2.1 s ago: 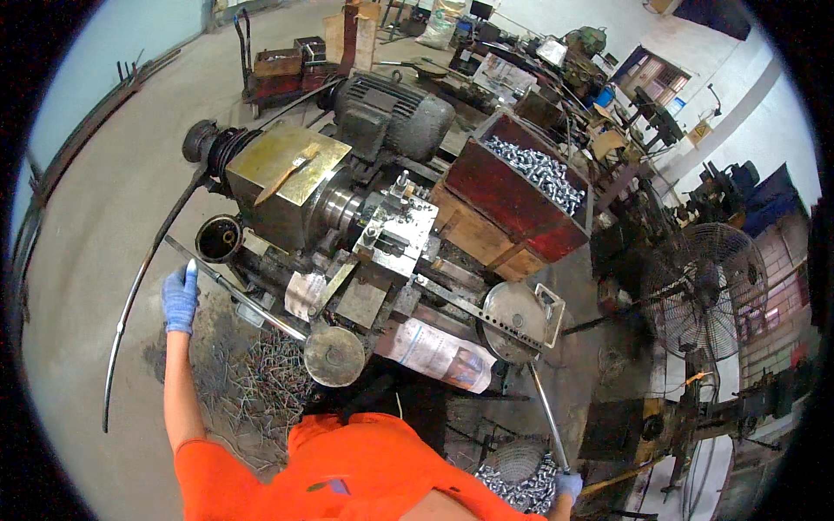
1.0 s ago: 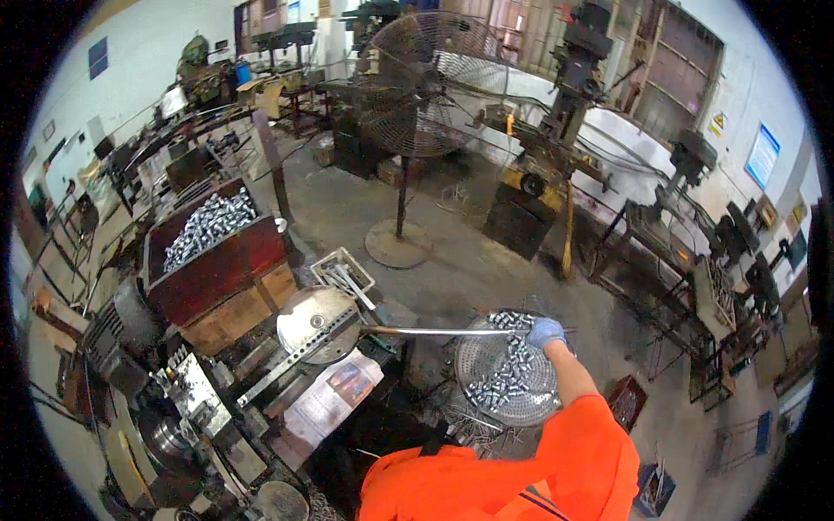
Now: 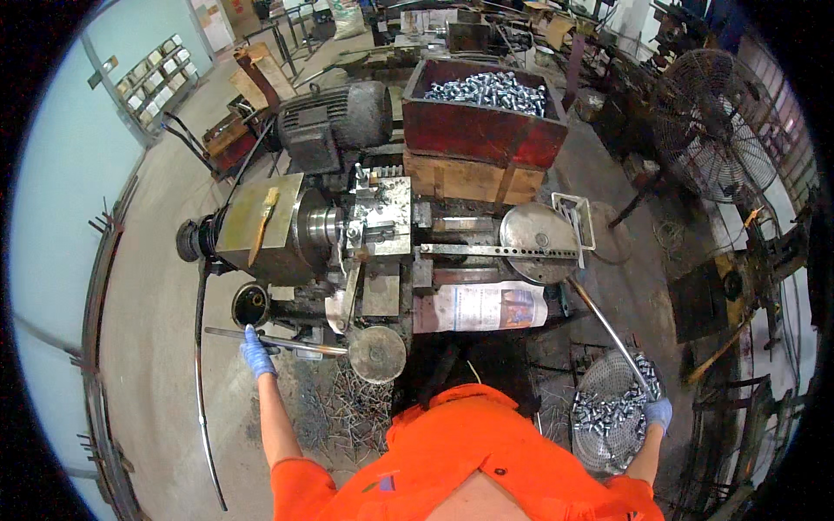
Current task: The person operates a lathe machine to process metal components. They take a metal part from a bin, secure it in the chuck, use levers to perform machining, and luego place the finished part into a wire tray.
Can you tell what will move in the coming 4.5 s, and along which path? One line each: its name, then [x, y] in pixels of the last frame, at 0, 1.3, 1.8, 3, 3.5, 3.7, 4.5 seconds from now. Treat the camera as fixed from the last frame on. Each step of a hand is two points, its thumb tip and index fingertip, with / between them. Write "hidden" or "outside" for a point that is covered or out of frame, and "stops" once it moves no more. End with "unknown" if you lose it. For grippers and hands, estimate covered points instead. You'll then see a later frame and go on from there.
straight steel feed lever on large disc: [615, 339] [612, 344] [609, 345] [629, 277] [630, 253] stops
left hand: [246, 324]/[261, 331] [245, 326]/[260, 332] [245, 326]/[260, 332] [247, 331]/[266, 335] [285, 346]/[277, 341] [310, 340]/[298, 338] [250, 355]/[247, 353]
right hand: [651, 404]/[660, 404] [645, 410]/[653, 413] [643, 409]/[651, 416] [629, 281]/[640, 272] [588, 304]/[607, 293] [583, 327]/[596, 325] [407, 230]/[418, 219]

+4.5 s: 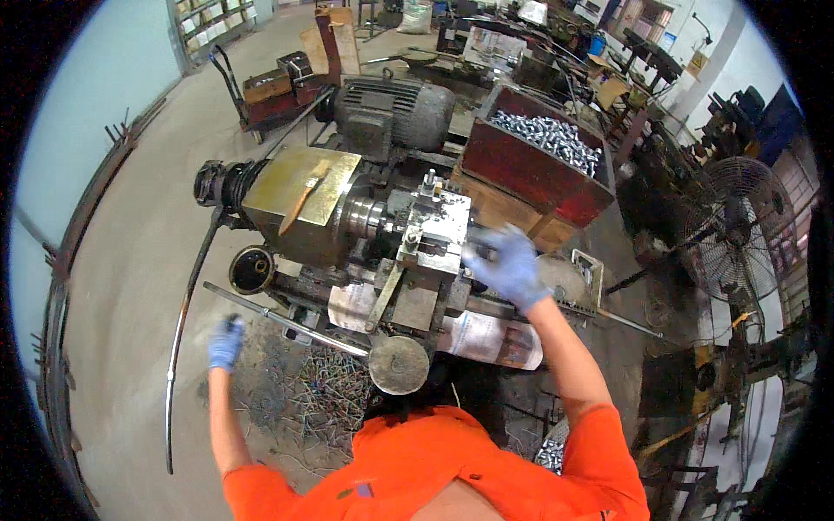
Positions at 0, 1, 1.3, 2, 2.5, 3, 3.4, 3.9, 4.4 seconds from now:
long curved chuck lever: [179, 332] [210, 344] [201, 370] [197, 354] stops
wooden-handled brush: [305, 195] [305, 195] [305, 195] [370, 236] [323, 223] hidden hidden hidden hidden
small shiny metal fitting: [390, 225] [421, 208] hidden hidden hidden hidden hidden hidden hidden
left hand: [239, 325]/[235, 321] [222, 354]/[205, 348] [241, 290]/[220, 268] [361, 256]/[358, 241] [318, 246]/[315, 230] [248, 231]/[240, 217] [317, 290]/[315, 271] [325, 297]/[322, 280] [316, 302]/[311, 286]
right hand: [465, 253]/[474, 243] [410, 212]/[437, 215] [540, 177]/[555, 160] [550, 331]/[558, 328] [557, 341]/[565, 339] [616, 404]/[617, 411] [560, 456]/[565, 460] [558, 449]/[563, 451] [554, 431]/[560, 435]

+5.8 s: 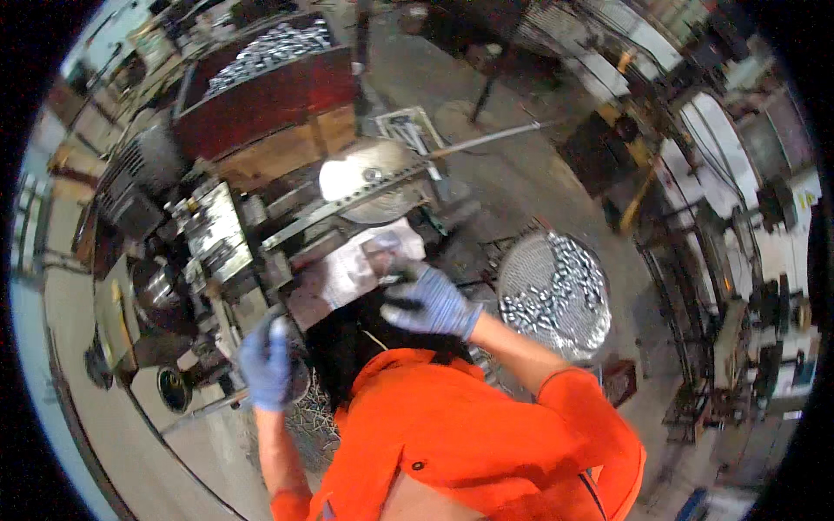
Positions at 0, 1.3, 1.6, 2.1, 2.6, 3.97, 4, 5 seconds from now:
straight steel feed lever on large disc: [485, 139] [485, 139] [485, 139] [485, 139] hidden [474, 146] [486, 145] [523, 211]
long curved chuck lever: [180, 488] [180, 488] [180, 488] [186, 482] [201, 492] [185, 488] stops
small shiny metal fitting: [395, 275] [240, 292] [210, 256] [209, 260] [213, 234] [207, 253] stops
left hand: [277, 328]/[272, 316] [194, 374]/[199, 362] [177, 471]/[173, 468] [201, 481]/[201, 481] [226, 504]/[224, 508] [228, 413]/[222, 414] [221, 417]/[216, 417] [185, 381]/[183, 391]
right hand: [392, 315]/[394, 295] [220, 347]/[218, 327] [185, 299]/[202, 271] [188, 300]/[200, 274] [185, 297]/[193, 268] [463, 155]/[472, 140] [470, 155]/[478, 139] [579, 252]/[590, 252]

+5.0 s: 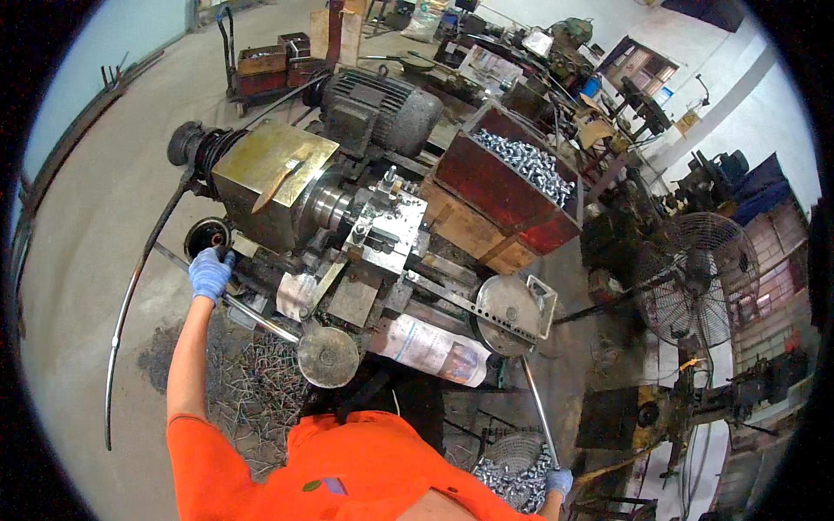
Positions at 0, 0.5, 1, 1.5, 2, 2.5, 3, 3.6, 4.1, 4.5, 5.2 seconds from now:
left hand: [230, 255]/[218, 256] [215, 254]/[203, 251] [213, 247]/[197, 238] [219, 255]/[213, 252] [220, 253]/[216, 251] unknown
right hand: [552, 468]/[558, 474] [541, 467]/[547, 472] [540, 468]/[545, 470] [544, 472]/[551, 476] [540, 474]/[550, 478] [540, 470]/[550, 472] [533, 479]/[541, 483] [531, 480]/[539, 483] [531, 479]/[540, 482] [528, 482]/[538, 485] [546, 397]/[554, 401]

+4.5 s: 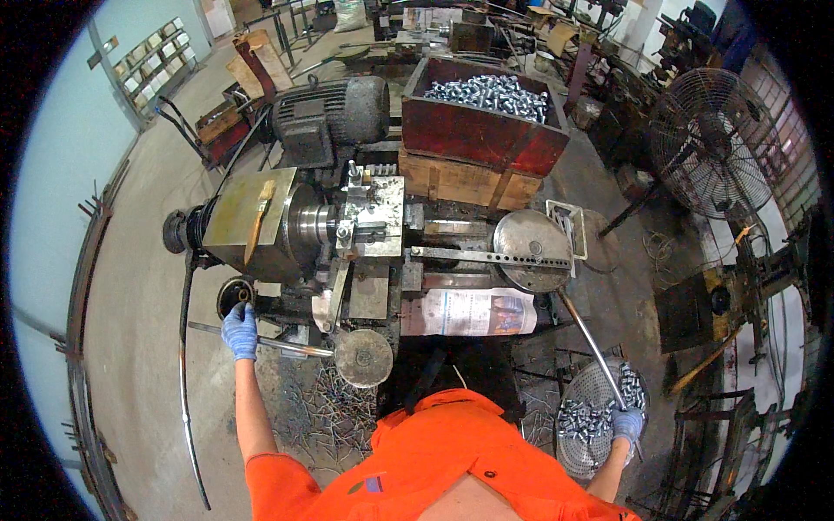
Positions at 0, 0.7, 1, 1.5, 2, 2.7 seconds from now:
straight steel feed lever on large disc: [597, 353] [612, 325] [619, 262] stops
small shiny metal fitting: hidden [333, 225] [333, 225] [333, 225] [333, 225] [350, 192]
left hand: [248, 305]/[243, 304] [247, 311]/[243, 312] [254, 306]/[251, 306] [282, 347]/[275, 348] [298, 351]/[293, 350] [173, 385]/[167, 380]
right hand: [616, 413]/[627, 413] [607, 320]/[618, 321] [614, 264]/[629, 253] [582, 326]/[594, 323] [564, 298]/[571, 297] [341, 205]/[358, 200]

